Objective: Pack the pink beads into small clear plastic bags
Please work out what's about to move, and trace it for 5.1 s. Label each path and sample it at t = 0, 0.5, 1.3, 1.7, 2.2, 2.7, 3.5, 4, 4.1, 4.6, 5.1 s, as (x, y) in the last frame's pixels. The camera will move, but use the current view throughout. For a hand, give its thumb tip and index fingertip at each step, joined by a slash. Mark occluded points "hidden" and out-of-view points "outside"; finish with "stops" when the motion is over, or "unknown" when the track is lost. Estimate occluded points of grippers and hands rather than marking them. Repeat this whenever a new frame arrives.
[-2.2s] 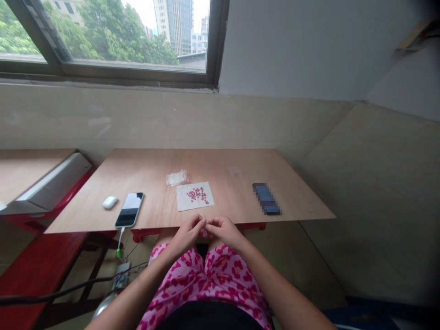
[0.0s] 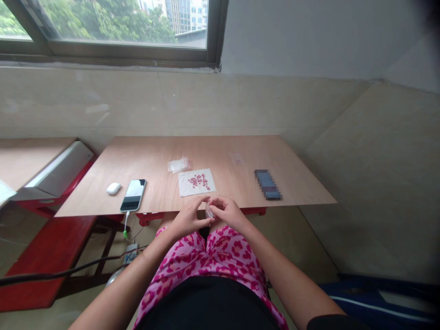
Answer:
left hand: (213, 220)/(213, 198) (211, 211)/(213, 200) (211, 207)/(216, 213) (212, 208)/(215, 217) (213, 211)/(216, 215) (212, 211)/(214, 218) (210, 214)/(215, 206) (216, 221)/(213, 215) (216, 221)/(213, 217) (215, 221)/(215, 226) (214, 225)/(214, 223)
right hand: (210, 207)/(209, 207) (214, 212)/(206, 213) (217, 217)/(206, 215) (218, 218)/(203, 210) (219, 218)/(214, 223) (220, 218)/(215, 224) (222, 214)/(222, 221) (216, 221)/(211, 223) (215, 220)/(208, 222) (216, 221)/(201, 214) (214, 220)/(204, 219)

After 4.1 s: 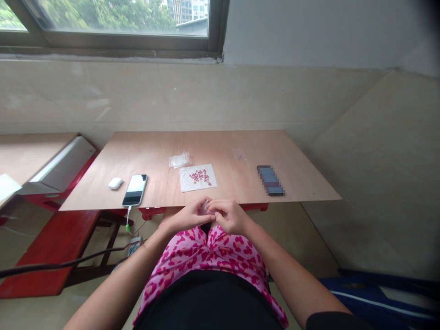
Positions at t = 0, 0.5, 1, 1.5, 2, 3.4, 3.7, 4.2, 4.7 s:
left hand: (217, 217)/(213, 212) (216, 216)/(216, 221) (215, 220)/(214, 218) (188, 183)/(186, 178) (187, 179)/(189, 174) (177, 148)/(177, 146) (187, 155)/(187, 153) (183, 154)/(185, 153) (191, 158)/(191, 159)
right hand: (216, 216)/(209, 218) (217, 217)/(202, 210) (215, 216)/(205, 215) (212, 167)/(207, 166) (205, 167)/(201, 163) (203, 168)/(199, 164) stops

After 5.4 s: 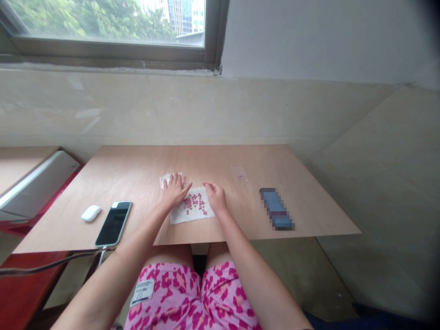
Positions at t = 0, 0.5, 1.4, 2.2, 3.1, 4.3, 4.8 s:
small clear plastic bag with pink beads: (240, 174) (237, 176) (208, 260) (198, 262) (199, 272) (197, 272) (188, 286)
left hand: (189, 185)/(182, 175) (162, 171)/(167, 168) (196, 247)/(198, 248) (200, 259)/(195, 264) (203, 263)/(200, 274) (204, 272)/(206, 257) (198, 258)/(198, 270)
right hand: (208, 184)/(204, 183) (234, 174)/(233, 174) (214, 240)/(213, 240) (203, 254)/(201, 261) (201, 260)/(200, 260) (203, 261)/(209, 266) (200, 279)/(197, 272)

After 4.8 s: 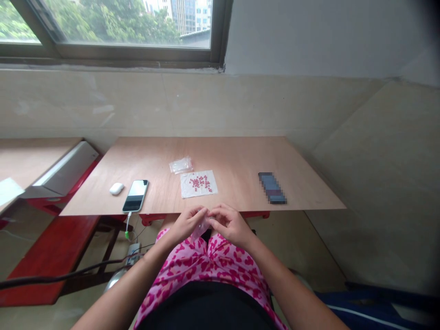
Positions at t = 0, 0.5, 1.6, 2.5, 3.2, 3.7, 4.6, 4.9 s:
small clear plastic bag with pink beads: (201, 225) (201, 225) (209, 219) (207, 211) (204, 215) (205, 214) (204, 221) (205, 221)
left hand: (208, 209)/(207, 221) (207, 209)/(209, 222) (213, 228)/(211, 222) (204, 220)/(207, 202) (209, 221)/(209, 215) (212, 219)/(212, 211) (212, 213)/(215, 218) (215, 218)/(216, 219)
right hand: (210, 221)/(207, 219) (207, 229)/(206, 227) (210, 229)/(208, 222) (215, 216)/(210, 206) (211, 221)/(208, 223) (216, 217)/(210, 217) stops

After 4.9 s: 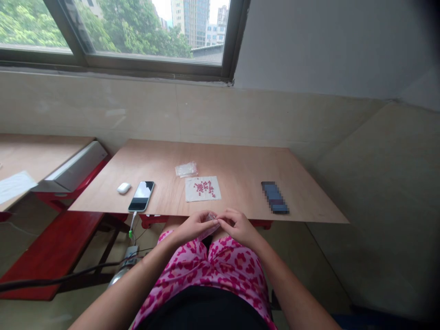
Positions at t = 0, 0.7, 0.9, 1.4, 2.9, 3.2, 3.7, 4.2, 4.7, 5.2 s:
small clear plastic bag with pink beads: (210, 225) (210, 221) (210, 221) (211, 219) (209, 212) (189, 194) (189, 181) (195, 178) (197, 175) (189, 183)
left hand: (220, 221)/(220, 223) (217, 223)/(214, 221) (218, 222)/(212, 222) (215, 220)/(211, 221) (215, 215)/(216, 216) (197, 195)/(195, 194) (191, 187)/(192, 185) (193, 184)/(196, 183) (204, 177)/(202, 174) (187, 173)/(198, 173)
right hand: (219, 220)/(215, 223) (219, 225)/(211, 224) (219, 225)/(211, 224) (219, 225)/(210, 223) (220, 217)/(216, 209) (223, 200)/(221, 196) (216, 175)/(212, 174) (213, 178)/(209, 175) stops

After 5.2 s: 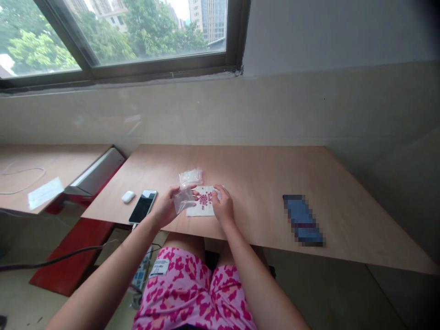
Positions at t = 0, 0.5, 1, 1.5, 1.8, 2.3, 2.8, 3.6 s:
small clear plastic bag with pink beads: (184, 200) (179, 194) (189, 187) (194, 189) (193, 190) (189, 227) (194, 252) (203, 259)
left hand: (181, 187)/(195, 187) (185, 187)/(186, 188) (193, 193)/(194, 193) (205, 188)/(206, 189) (197, 193)/(195, 193) (187, 212)/(204, 214) (195, 239)/(208, 247) (205, 242)/(204, 242)
right hand: (216, 192)/(213, 188) (213, 193)/(211, 190) (211, 193)/(208, 191) (211, 193)/(209, 192) (213, 192)/(210, 191) (215, 188)/(214, 187) (202, 231)/(204, 236) (208, 240)/(209, 247)

